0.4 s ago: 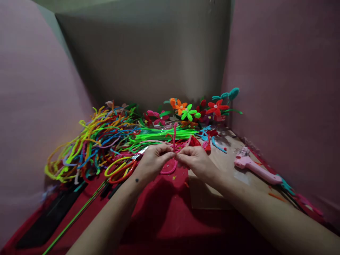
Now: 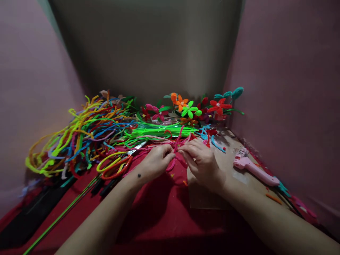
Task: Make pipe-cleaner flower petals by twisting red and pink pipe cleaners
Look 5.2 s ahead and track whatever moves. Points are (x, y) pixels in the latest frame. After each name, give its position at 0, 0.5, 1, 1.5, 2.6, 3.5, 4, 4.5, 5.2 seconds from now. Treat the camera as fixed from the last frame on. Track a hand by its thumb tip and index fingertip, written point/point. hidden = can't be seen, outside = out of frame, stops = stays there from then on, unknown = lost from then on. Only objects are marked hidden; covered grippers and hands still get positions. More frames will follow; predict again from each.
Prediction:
pink pipe cleaner: (175, 152) (173, 163) (173, 163) (173, 165) (178, 164) (175, 163) (173, 164) (173, 163) (178, 161)
right hand: (180, 151)/(176, 154) (178, 159)/(177, 163) (176, 163)/(179, 165) (177, 165)/(179, 167) (179, 161)/(183, 163) (175, 167)/(178, 172) stops

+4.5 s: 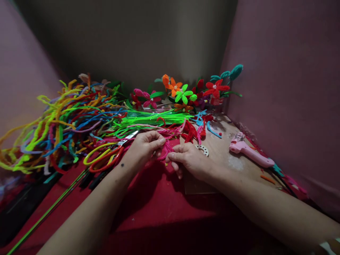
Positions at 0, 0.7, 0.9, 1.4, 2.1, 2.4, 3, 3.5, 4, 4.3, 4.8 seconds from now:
pink pipe cleaner: (166, 152) (171, 150) (169, 150) (171, 150) (174, 156) (180, 148) (185, 140) (183, 149) (175, 147) stops
left hand: (168, 140)/(164, 144) (172, 138)/(171, 144) (172, 138)/(169, 146) (171, 139)/(170, 146) (176, 140)/(173, 146) (178, 143)/(177, 148) (179, 155)/(176, 159) (177, 155)/(183, 156) (171, 151)/(174, 151) (169, 152)/(172, 156) (171, 156)/(170, 160)
right hand: (169, 156)/(169, 162) (169, 154)/(169, 161) (168, 155)/(167, 160) (170, 146)/(166, 157) (171, 153)/(178, 155) (177, 140)/(180, 143) (183, 135)/(186, 135) (176, 145)/(181, 145) (177, 152)/(184, 154) (177, 153)/(181, 156) (177, 155)/(178, 161)

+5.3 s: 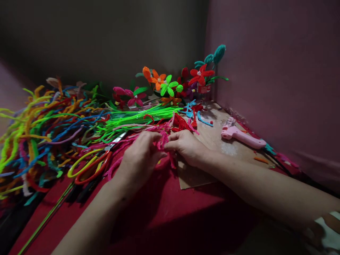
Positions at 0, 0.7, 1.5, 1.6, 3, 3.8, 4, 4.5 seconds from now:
pink pipe cleaner: (163, 144) (163, 142) (165, 142) (165, 141) (163, 142) (158, 136) stops
left hand: (163, 150)/(161, 142) (166, 149)/(162, 152) (168, 152)/(165, 136) (170, 153)/(167, 136) (161, 141)/(160, 144) (160, 141)/(158, 142) (161, 143)/(158, 144) (162, 144)/(158, 145)
right hand: (166, 149)/(169, 151) (164, 144)/(171, 149) (163, 141)/(167, 141) (164, 141)/(166, 139) (161, 139)/(165, 143) (162, 132)/(168, 136) (161, 134)/(167, 138) (159, 137)/(165, 141)

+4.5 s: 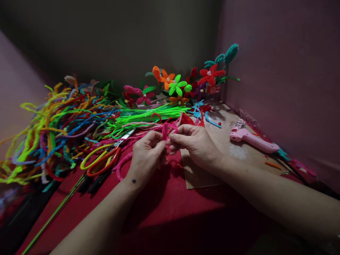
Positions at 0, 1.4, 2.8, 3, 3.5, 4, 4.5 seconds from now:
pink pipe cleaner: (166, 134) (167, 134) (172, 142) (173, 145) (173, 144) (175, 143) (175, 141)
left hand: (171, 142)/(166, 143) (169, 143)/(170, 141) (171, 145)/(167, 153) (172, 145)/(169, 153) (168, 144)/(170, 142) (175, 148)/(172, 155) (176, 144)/(167, 155)
right hand: (169, 135)/(174, 140) (170, 139)/(173, 143) (174, 129)/(180, 134) (173, 129)/(181, 135) (171, 133)/(177, 137) (171, 133)/(179, 137) (174, 134)/(179, 136)

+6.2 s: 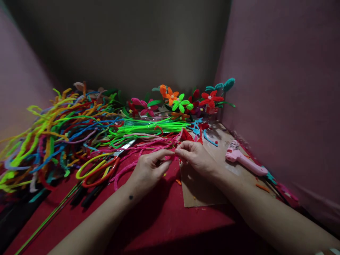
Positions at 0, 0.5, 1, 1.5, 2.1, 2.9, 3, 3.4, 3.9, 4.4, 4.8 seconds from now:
pink pipe cleaner: (173, 154) (172, 158) (169, 159) (170, 141) (167, 155) (165, 164) (164, 164) (167, 160) (170, 151) stops
left hand: (170, 161)/(176, 155) (169, 161)/(170, 169) (166, 162)/(165, 170) (172, 144)/(172, 150) (167, 145)/(167, 144) (169, 147)/(165, 156) (168, 149)/(164, 157) (170, 149)/(167, 156) (172, 154)/(170, 156) stops
right hand: (176, 151)/(179, 156) (174, 152)/(177, 153) (172, 155)/(175, 157) (171, 142)/(173, 146) (170, 157)/(174, 158) (165, 163)/(176, 168) (165, 165)/(175, 170) (168, 160)/(173, 166) (171, 155)/(175, 155) (174, 156)/(177, 159) (175, 156)/(176, 155)

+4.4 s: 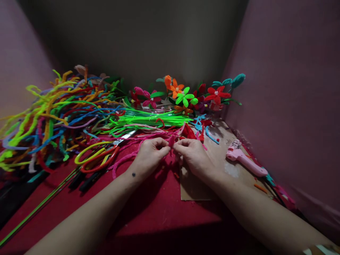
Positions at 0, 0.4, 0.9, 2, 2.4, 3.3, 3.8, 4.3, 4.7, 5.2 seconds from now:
pink pipe cleaner: (172, 146) (173, 145) (173, 145) (175, 143) (172, 140) (170, 140) (169, 145) (169, 151) (169, 153) (174, 143)
left hand: (172, 147)/(171, 150) (170, 148)/(173, 151) (169, 148)/(171, 151) (169, 149)/(172, 150) (169, 144)/(170, 145) (171, 144)/(169, 139) (173, 142)/(171, 143) (173, 144)/(167, 151) (170, 143)/(170, 148) (168, 137)/(168, 143)
right hand: (174, 149)/(177, 152) (176, 149)/(176, 149) (175, 148)/(175, 149) (176, 147)/(173, 149) (176, 146)/(174, 147) (173, 145)/(172, 144) (171, 146)/(171, 150) (170, 154)/(173, 158) (170, 157)/(175, 159) (173, 147)/(178, 150)

